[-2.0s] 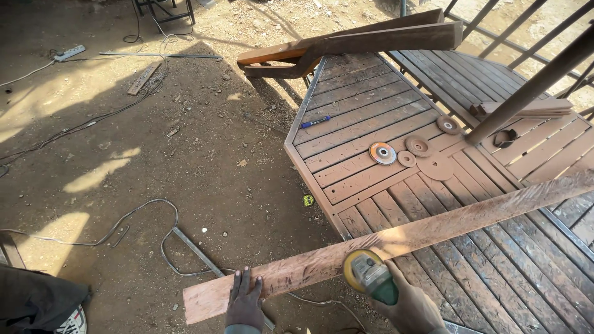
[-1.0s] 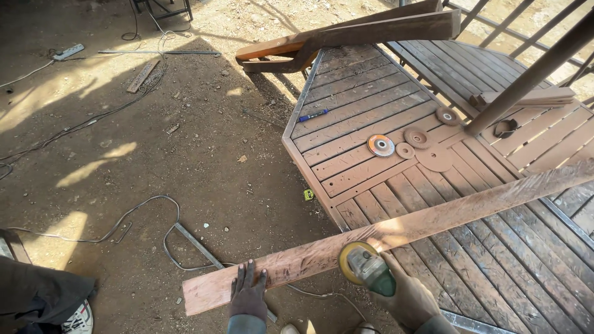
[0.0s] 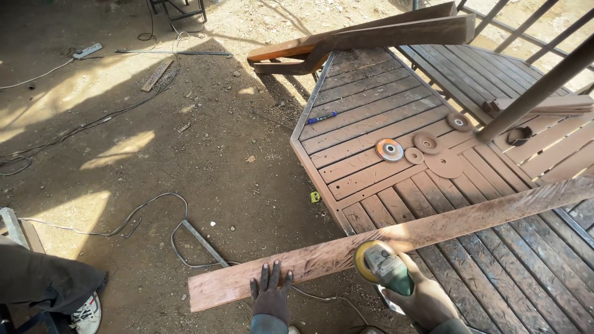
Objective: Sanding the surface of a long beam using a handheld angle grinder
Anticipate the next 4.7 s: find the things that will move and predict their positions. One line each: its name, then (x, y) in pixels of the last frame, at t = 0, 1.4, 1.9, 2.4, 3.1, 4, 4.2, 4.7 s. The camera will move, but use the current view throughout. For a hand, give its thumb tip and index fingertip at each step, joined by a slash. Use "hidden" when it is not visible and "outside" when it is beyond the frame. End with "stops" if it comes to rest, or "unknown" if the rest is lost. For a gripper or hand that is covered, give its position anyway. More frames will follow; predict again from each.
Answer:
green angle grinder with yellow disc: (384, 266) (371, 268) (374, 268) (368, 266) (387, 255) (366, 254) (362, 252) (373, 244)
right hand: (387, 293)/(400, 253) (373, 293)/(387, 248) (376, 294)/(389, 250) (371, 295)/(381, 248) (388, 280)/(398, 241) (371, 279)/(381, 237) (365, 278)/(377, 235) (374, 267)/(387, 231)

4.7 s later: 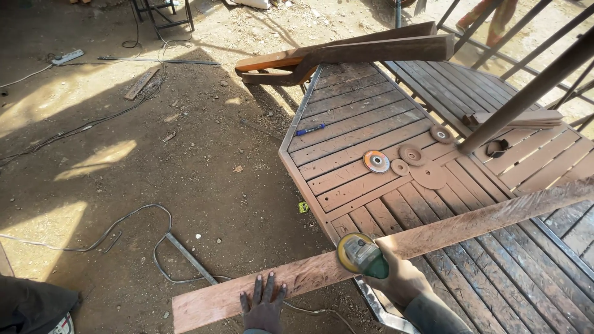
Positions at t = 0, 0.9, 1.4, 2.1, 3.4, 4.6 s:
green angle grinder with yellow disc: (363, 256) (369, 263) (376, 265) (386, 264) (374, 275) (399, 272)
left hand: (276, 315)/(285, 285) (279, 306)/(287, 281) (284, 306)/(290, 279) (293, 312)/(300, 279) (296, 311)/(303, 278) (321, 302)/(326, 274)
right hand: (364, 279)/(377, 243) (372, 289)/(382, 247) (378, 293)/(389, 251) (385, 288)/(401, 250) (378, 299)/(388, 258) (407, 292)/(398, 257)

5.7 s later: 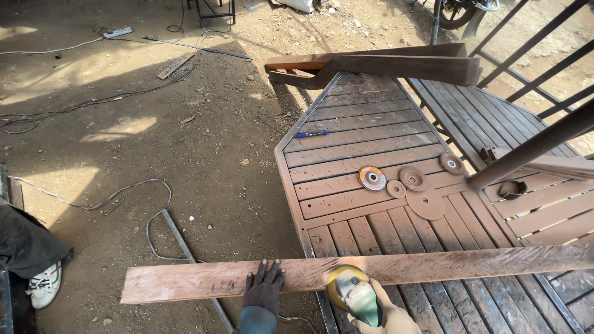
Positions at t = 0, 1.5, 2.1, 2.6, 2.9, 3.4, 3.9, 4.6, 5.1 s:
green angle grinder with yellow disc: (355, 293) (360, 289) (360, 287) (362, 289) (365, 287) (360, 283) (365, 278) stops
left hand: (269, 291)/(283, 271) (267, 287)/(282, 269) (262, 282)/(276, 269) (258, 291)/(270, 263) stops
right hand: (351, 315)/(372, 276) (358, 313)/(376, 271) (358, 310)/(376, 267) (357, 314)/(376, 267) (368, 312)/(382, 267) (370, 280)/(367, 275) (369, 305)/(382, 261) stops

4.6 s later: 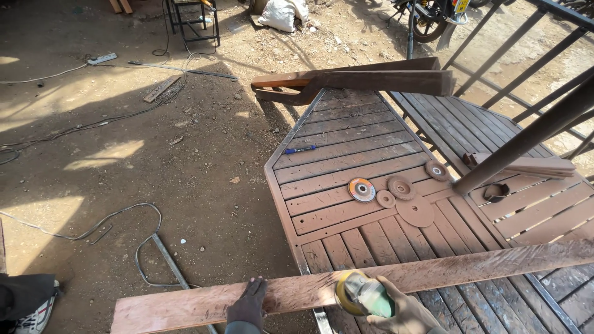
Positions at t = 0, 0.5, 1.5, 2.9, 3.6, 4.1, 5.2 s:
green angle grinder with yellow disc: (365, 295) (365, 291) (371, 290) (372, 282) (355, 294) (351, 288) (350, 293)
right hand: (368, 321)/(376, 276) (369, 316)/(377, 275) (376, 312)/(383, 269) (380, 305)/(384, 262) (361, 316)/(361, 271) (359, 312)/(359, 271) (356, 317)/(361, 271)

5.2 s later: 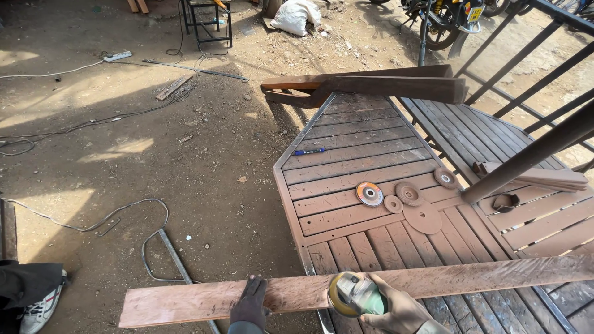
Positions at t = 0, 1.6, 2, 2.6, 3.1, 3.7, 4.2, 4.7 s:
green angle grinder with yellow disc: (357, 295) (348, 303) (343, 302) (338, 304) (336, 299) (359, 313) (368, 309) (357, 294)
right hand: (364, 319)/(369, 274) (356, 330)/(364, 280) (349, 329)/(356, 280) (344, 331)/(353, 281) (344, 329)/(351, 278) outside/(371, 288) (374, 333)/(382, 286) (363, 319)/(371, 274)

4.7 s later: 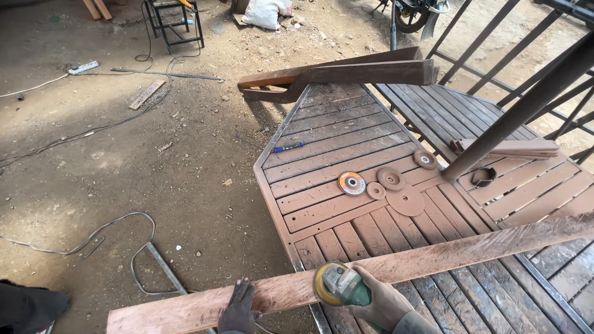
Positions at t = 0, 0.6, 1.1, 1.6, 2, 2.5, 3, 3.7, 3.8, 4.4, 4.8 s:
green angle grinder with yellow disc: (342, 286) (345, 281) (353, 276) (360, 273) (366, 278) (371, 279) (375, 273) (379, 276) (372, 276) (370, 279) (381, 282)
right hand: (349, 310)/(355, 264) (355, 305)/(359, 260) (361, 300)/(368, 258) (368, 296)/(377, 255) (371, 303)/(381, 261) (378, 301)/(388, 261) (376, 295)/(388, 256) (380, 300)/(393, 259) (378, 299)/(388, 258) (379, 304)/(384, 261) (384, 304)/(395, 264)

